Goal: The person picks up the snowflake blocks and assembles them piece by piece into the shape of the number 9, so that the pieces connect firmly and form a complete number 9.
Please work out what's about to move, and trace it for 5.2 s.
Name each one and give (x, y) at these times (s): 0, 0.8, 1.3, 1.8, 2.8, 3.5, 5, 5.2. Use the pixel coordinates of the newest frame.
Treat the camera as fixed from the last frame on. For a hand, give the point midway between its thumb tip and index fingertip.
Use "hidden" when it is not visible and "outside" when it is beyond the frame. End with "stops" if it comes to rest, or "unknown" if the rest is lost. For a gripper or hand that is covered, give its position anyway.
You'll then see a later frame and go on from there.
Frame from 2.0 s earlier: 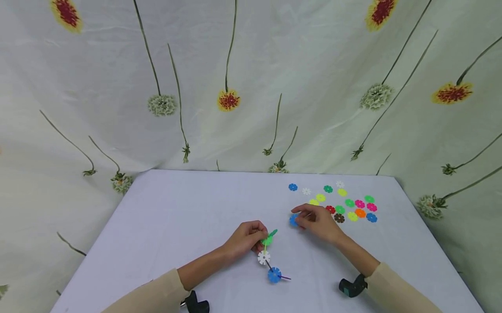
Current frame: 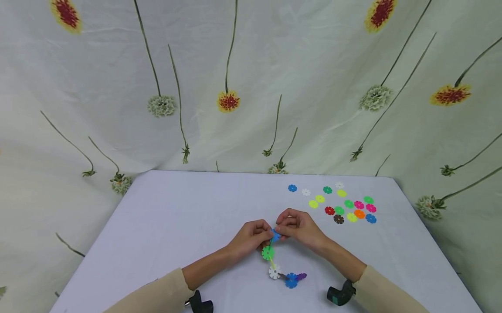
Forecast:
blue snowflake block: (276, 235) (268, 235) (267, 236) (268, 236) (269, 237) (268, 237) (268, 243) (267, 243)
blue snowflake block: (292, 188) (292, 188) (292, 188) (292, 187) (284, 205) (278, 231) (271, 238) (270, 238)
right hand: (267, 225) (280, 193) (283, 189) (284, 187) (276, 202) (271, 229) (265, 236) (264, 236)

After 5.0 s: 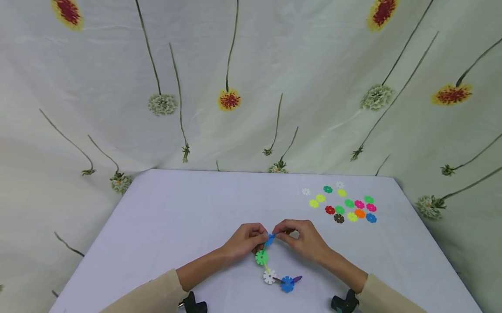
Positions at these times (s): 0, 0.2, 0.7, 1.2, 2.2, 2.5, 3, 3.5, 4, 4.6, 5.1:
multicolored snowflake block chain: (266, 268) (265, 269) (267, 270) (267, 269) (267, 269) (267, 268) (267, 267) (267, 268) (266, 268) (268, 270) (276, 271)
blue snowflake block: (268, 242) (268, 243) (269, 242) (268, 242) (268, 241) (268, 241) (267, 240) (267, 242) (267, 242) (268, 245) (270, 252)
yellow snowflake block: (314, 203) (314, 203) (314, 203) (314, 203) (310, 204) (307, 207) (298, 217) (286, 228) (282, 230) (279, 232) (278, 234)
right hand: (265, 235) (265, 235) (280, 223) (297, 207) (301, 204) (298, 206) (289, 214) (276, 223) (272, 226) stops

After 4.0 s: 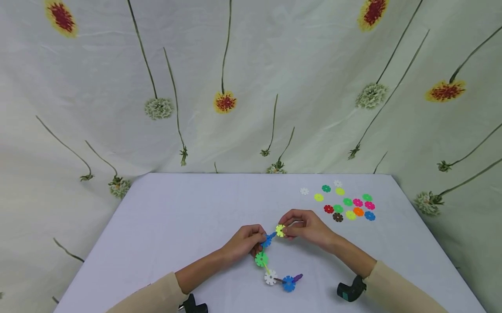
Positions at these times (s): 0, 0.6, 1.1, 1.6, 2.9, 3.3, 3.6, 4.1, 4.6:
multicolored snowflake block chain: (266, 269) (268, 271) (276, 271) (271, 274) stops
blue snowflake block: (267, 243) (267, 245) (269, 253) (263, 255) stops
blue snowflake block: (271, 236) (271, 238) (272, 243) (266, 246) hidden hidden hidden hidden hidden
yellow snowflake block: (280, 230) (277, 232) (276, 235) (270, 237) stops
white snowflake block: (304, 190) (304, 190) (304, 190) (304, 190) (305, 189) (297, 201) (294, 206) (285, 224) (279, 232)
right hand: (271, 227) (269, 228) (270, 227) (271, 221) (295, 190) (290, 198) (287, 204) (277, 222) (271, 232)

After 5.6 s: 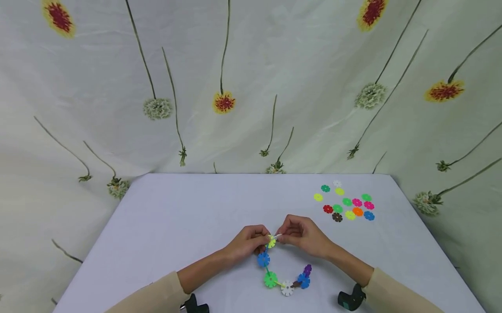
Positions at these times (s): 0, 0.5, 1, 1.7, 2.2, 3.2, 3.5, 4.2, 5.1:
red snowflake block: (328, 209) (328, 209) (327, 208) (326, 208) (322, 210) (292, 227) (286, 231) (282, 232) (278, 235)
right hand: (271, 238) (289, 225) (315, 209) (315, 207) (310, 210) (282, 225) (277, 226) (273, 230) (272, 228)

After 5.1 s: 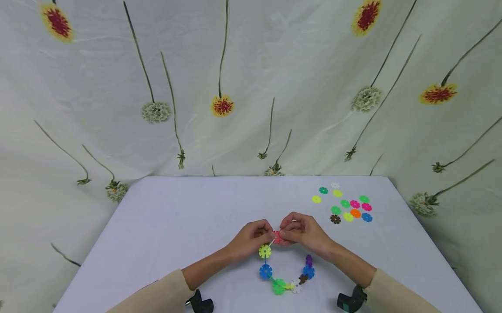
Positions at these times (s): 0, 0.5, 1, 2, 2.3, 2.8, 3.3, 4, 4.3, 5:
multicolored snowflake block chain: (278, 286) (279, 288) (277, 288) (276, 287) (276, 288) (276, 288) (277, 289) (278, 289) (278, 289) (287, 294)
blue snowflake block: (266, 271) (265, 274) (262, 276) (261, 275) (261, 275) (261, 276) (262, 276) (262, 277) (262, 277) (270, 285)
yellow snowflake block: (265, 251) (262, 254) (258, 256) (257, 255) (258, 255) (258, 256) (258, 256) (259, 257) (258, 257) (263, 265)
white snowflake block: (271, 243) (268, 244) (263, 246) (262, 245) (262, 246) (262, 246) (263, 246) (264, 247) (263, 248) (266, 255)
red snowflake block: (277, 237) (272, 238) (268, 239) (268, 238) (268, 239) (268, 239) (269, 239) (268, 240) (268, 241) (270, 248)
brown snowflake block: (335, 219) (335, 219) (335, 219) (335, 218) (333, 218) (314, 220) (294, 227) (275, 237) (274, 238) (275, 242)
right hand: (271, 231) (276, 229) (305, 225) (323, 219) (321, 218) (305, 217) (287, 226) (267, 236) (267, 239) (272, 239)

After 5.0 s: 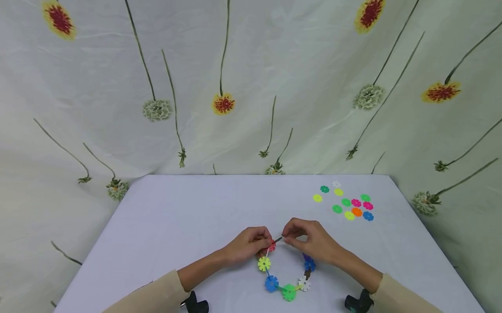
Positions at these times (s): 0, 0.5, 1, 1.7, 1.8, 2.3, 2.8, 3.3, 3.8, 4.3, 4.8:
green snowflake block: (337, 209) (337, 209) (337, 209) (336, 208) (334, 208) (317, 214) (301, 222) (289, 229) (286, 231) (284, 232) (283, 235)
right hand: (273, 238) (303, 222) (324, 210) (322, 208) (320, 208) (306, 211) (289, 220) (279, 227) (276, 228) (274, 230) (274, 232)

